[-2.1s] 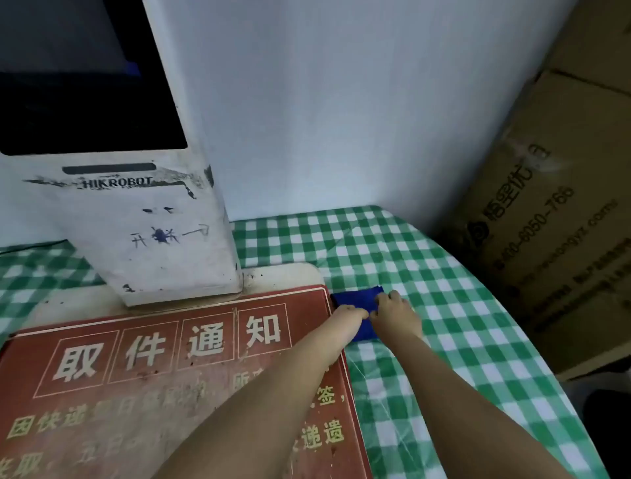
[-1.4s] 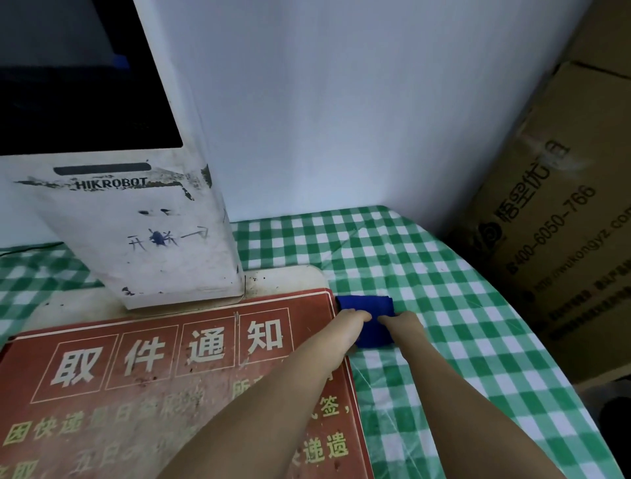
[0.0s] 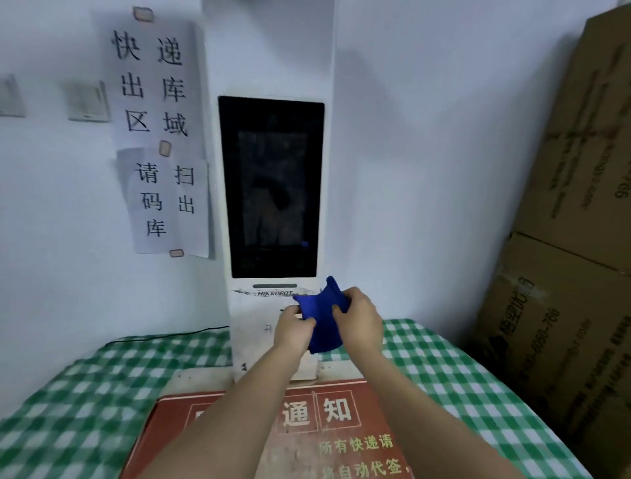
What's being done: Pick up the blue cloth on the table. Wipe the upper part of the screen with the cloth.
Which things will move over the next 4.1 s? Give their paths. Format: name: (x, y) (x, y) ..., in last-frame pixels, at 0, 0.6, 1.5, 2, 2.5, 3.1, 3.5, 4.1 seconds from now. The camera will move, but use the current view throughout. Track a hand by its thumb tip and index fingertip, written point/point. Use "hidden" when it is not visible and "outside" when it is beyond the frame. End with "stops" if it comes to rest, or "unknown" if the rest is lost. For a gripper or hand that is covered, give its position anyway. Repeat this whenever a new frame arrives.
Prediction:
blue cloth: (323, 315) (238, 289) (251, 134) (237, 98) (224, 99) (216, 106) (224, 94) (219, 97)
left hand: (310, 324)/(315, 314) (231, 296)/(249, 296) (230, 134)/(250, 138) (227, 153)/(223, 134) (229, 156)/(219, 132) (231, 160)/(220, 134) (232, 163)/(221, 137) (226, 168)/(225, 152)
right hand: (341, 304)/(342, 299) (243, 307)/(246, 299) (250, 140)/(257, 130) (239, 114)/(242, 102) (245, 120)/(238, 108) (244, 128)/(233, 115) (243, 121)/(236, 109) (244, 119)/(234, 106)

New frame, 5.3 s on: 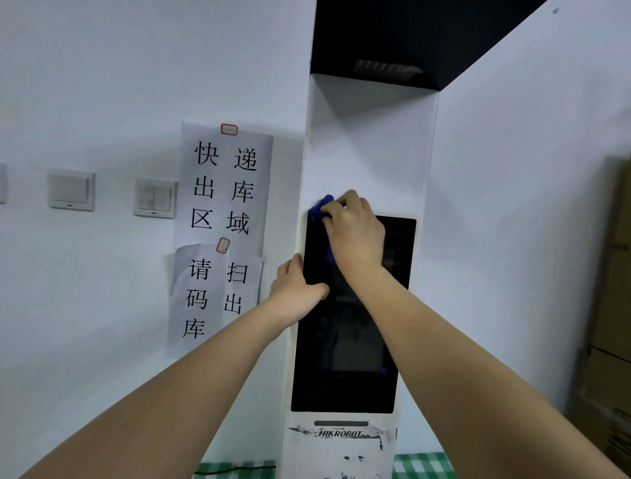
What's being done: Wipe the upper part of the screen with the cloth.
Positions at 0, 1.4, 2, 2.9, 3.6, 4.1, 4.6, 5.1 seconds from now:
blue cloth: (321, 211) (347, 223) (313, 238) (304, 241) (306, 223) (323, 203) (337, 223) (345, 234)
left hand: (323, 288)/(303, 252) (328, 287)/(300, 250) (324, 291)/(305, 253) (322, 301)/(296, 255) (324, 302)/(297, 255) (328, 303)/(298, 256) (329, 302)/(296, 256) (337, 299)/(296, 257)
right hand: (332, 228)/(332, 220) (364, 243)/(360, 231) (341, 253)/(334, 243) (327, 261)/(321, 252) (327, 245)/(321, 231) (336, 223)/(335, 213) (342, 237)/(345, 227) (357, 251)/(355, 240)

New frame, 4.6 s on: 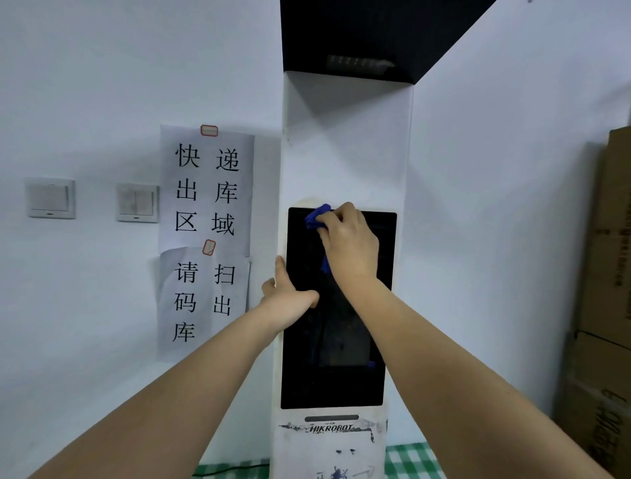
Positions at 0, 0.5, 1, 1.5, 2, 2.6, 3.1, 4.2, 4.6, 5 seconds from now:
blue cloth: (318, 220) (327, 231) (357, 219) (357, 223) (351, 235) (376, 225) (388, 224) (390, 253) (393, 241) (396, 231)
right hand: (324, 234)/(326, 224) (340, 247)/(337, 236) (362, 221)/(359, 213) (364, 224)/(362, 215) (354, 242)/(353, 236) (382, 224)/(377, 219) (393, 221)/(389, 214) (394, 250)/(391, 242) (397, 237)/(396, 229) (400, 224)/(398, 218)

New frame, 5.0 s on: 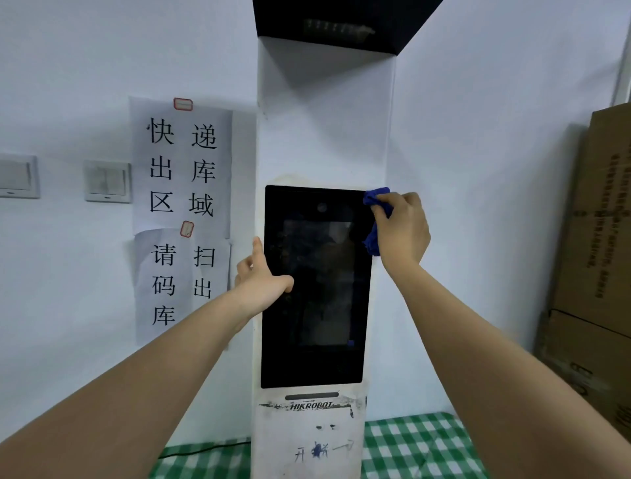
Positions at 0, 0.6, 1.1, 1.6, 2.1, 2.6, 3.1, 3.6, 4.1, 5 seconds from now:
blue cloth: (376, 209) (339, 198) (350, 199) (266, 189) (302, 193) (268, 231) (265, 245) (265, 249) (278, 249) (296, 245)
left hand: (286, 284)/(255, 237) (288, 282)/(256, 236) (288, 281)/(257, 236) (285, 282)/(256, 235) (282, 283)/(258, 234) (271, 290)/(271, 274) (272, 295)/(270, 280) (274, 296)/(272, 281) (276, 298)/(273, 285) (279, 295)/(266, 277)
right hand: (379, 203)/(378, 196) (345, 199)/(344, 193) (356, 198)/(357, 192) (280, 193)/(278, 184) (307, 194)/(310, 189) (288, 259)/(281, 243) (282, 263)/(276, 249) (285, 266)/(277, 251) (295, 263)/(291, 252) (311, 261)/(306, 247)

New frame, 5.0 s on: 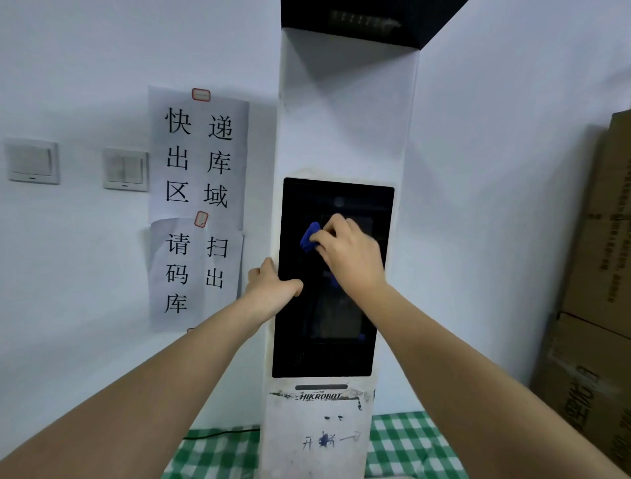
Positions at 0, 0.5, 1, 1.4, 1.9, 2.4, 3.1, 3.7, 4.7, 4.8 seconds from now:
blue cloth: (312, 238) (346, 212) (309, 207) (381, 219) (363, 211) (312, 221) (382, 232) (281, 223) (281, 256) (283, 248)
left hand: (294, 287)/(280, 268) (295, 288)/(281, 269) (295, 287)/(283, 273) (298, 287)/(280, 265) (295, 289)/(276, 270) (297, 294)/(276, 272) (302, 288)/(270, 255) (295, 297)/(275, 270) (292, 304)/(276, 254) (291, 300)/(272, 255)
right hand: (326, 254)/(321, 240) (349, 212)/(348, 205) (313, 212)/(313, 203) (387, 210)/(389, 207) (364, 210)/(363, 202) (312, 219)/(315, 209) (386, 226)/(386, 221) (288, 238)/(289, 224) (301, 274)/(294, 259) (303, 261)/(297, 249)

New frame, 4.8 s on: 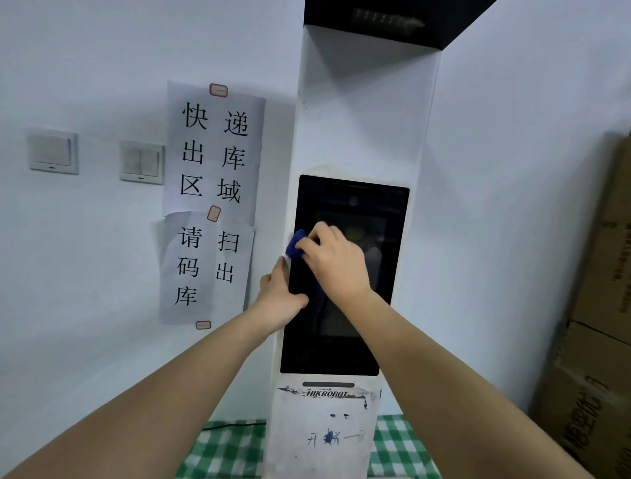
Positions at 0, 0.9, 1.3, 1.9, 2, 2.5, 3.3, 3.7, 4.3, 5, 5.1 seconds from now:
blue cloth: (296, 245) (321, 230) (332, 229) (323, 251) (322, 251) (360, 235) (388, 242) (392, 252) (399, 257) (394, 285) (395, 277)
left hand: (303, 297)/(285, 251) (309, 302)/(297, 277) (311, 301)/(283, 265) (320, 303)/(284, 259) (321, 302)/(284, 261) (324, 302)/(285, 261) (321, 306)/(287, 263) (320, 308)/(286, 263) (315, 312)/(286, 264) stops
right hand: (315, 258)/(310, 246) (328, 241)/(329, 230) (338, 239)/(341, 230) (333, 269)/(332, 254) (338, 267)/(334, 253) (361, 240)/(361, 231) (389, 240)/(388, 233) (395, 250)/(391, 243) (402, 253)/(402, 245) (396, 281)/(396, 273) (398, 273)/(399, 264)

